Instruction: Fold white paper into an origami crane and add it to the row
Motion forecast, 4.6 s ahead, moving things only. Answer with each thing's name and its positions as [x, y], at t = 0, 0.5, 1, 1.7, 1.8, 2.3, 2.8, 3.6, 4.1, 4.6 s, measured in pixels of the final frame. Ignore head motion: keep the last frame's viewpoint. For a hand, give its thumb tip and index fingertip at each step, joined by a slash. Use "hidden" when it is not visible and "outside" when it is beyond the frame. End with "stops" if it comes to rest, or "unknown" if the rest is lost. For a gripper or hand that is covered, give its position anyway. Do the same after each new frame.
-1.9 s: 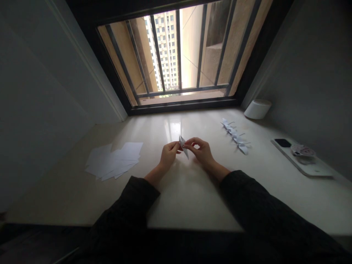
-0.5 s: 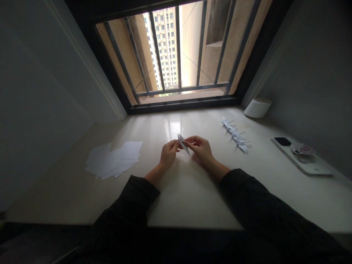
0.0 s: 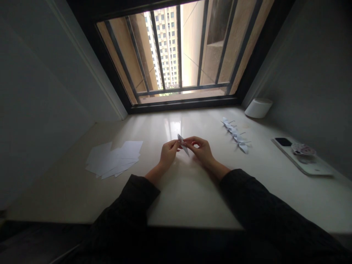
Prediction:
left hand: [181, 140]/[184, 144] [181, 140]/[183, 144] [180, 139]/[183, 143] [181, 139]/[184, 142] [182, 140]/[184, 144] [176, 138]/[181, 137] [182, 140]/[186, 146] [180, 139]/[183, 139] stops
right hand: [184, 144]/[184, 141] [184, 144]/[183, 141] [184, 144]/[183, 142] [185, 144]/[187, 146] [186, 144]/[187, 146] [185, 146]/[179, 143] [183, 148]/[182, 148] [183, 146]/[181, 144] [185, 143]/[185, 140] [184, 144]/[184, 142]

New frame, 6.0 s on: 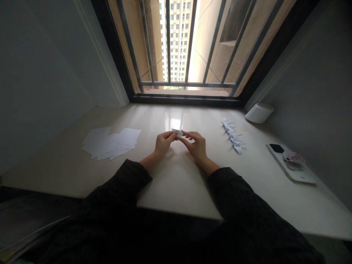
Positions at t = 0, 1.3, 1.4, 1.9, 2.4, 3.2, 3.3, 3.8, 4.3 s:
left hand: [178, 132]/[180, 134] [181, 136]/[180, 134] [180, 135]/[180, 134] [178, 134]/[177, 136] [182, 137]/[177, 128] [180, 136]/[180, 133] stops
right hand: [180, 139]/[181, 131] [185, 133]/[184, 135] [185, 133]/[184, 135] [183, 134]/[182, 135] [182, 136]/[181, 133] stops

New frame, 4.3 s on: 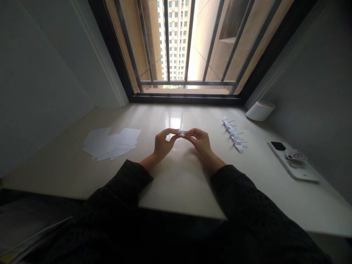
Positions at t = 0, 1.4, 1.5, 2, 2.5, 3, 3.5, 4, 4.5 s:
left hand: [180, 136]/[179, 134] [185, 139]/[183, 134] [185, 140]/[183, 138] [186, 142]/[182, 144] [185, 141]/[183, 143] [186, 141]/[182, 144] [184, 139]/[183, 141] [184, 138]/[182, 141] [183, 137]/[182, 138]
right hand: [183, 136]/[186, 135] [186, 133]/[188, 126] [185, 134]/[187, 126] [183, 136]/[183, 130] [186, 132]/[185, 134] [187, 131]/[187, 134] [189, 131]/[188, 133] [185, 133]/[185, 136] [185, 133]/[184, 135]

